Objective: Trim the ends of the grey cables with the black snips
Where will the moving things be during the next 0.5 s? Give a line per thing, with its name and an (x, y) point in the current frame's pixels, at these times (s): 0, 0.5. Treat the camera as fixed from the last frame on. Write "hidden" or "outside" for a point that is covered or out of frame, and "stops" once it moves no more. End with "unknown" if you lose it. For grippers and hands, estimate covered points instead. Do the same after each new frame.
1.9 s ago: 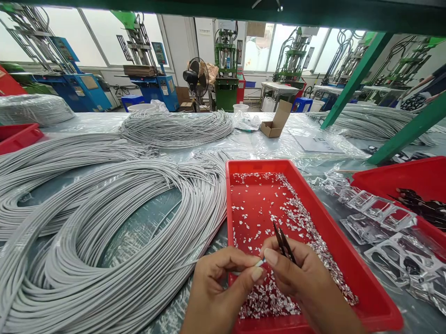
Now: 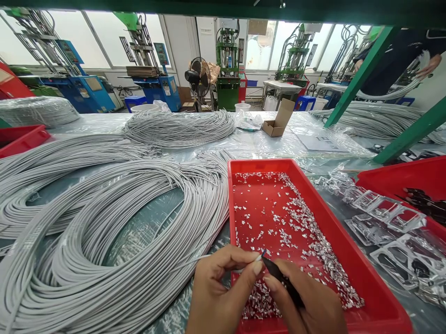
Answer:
black snips: (282, 279) (294, 278)

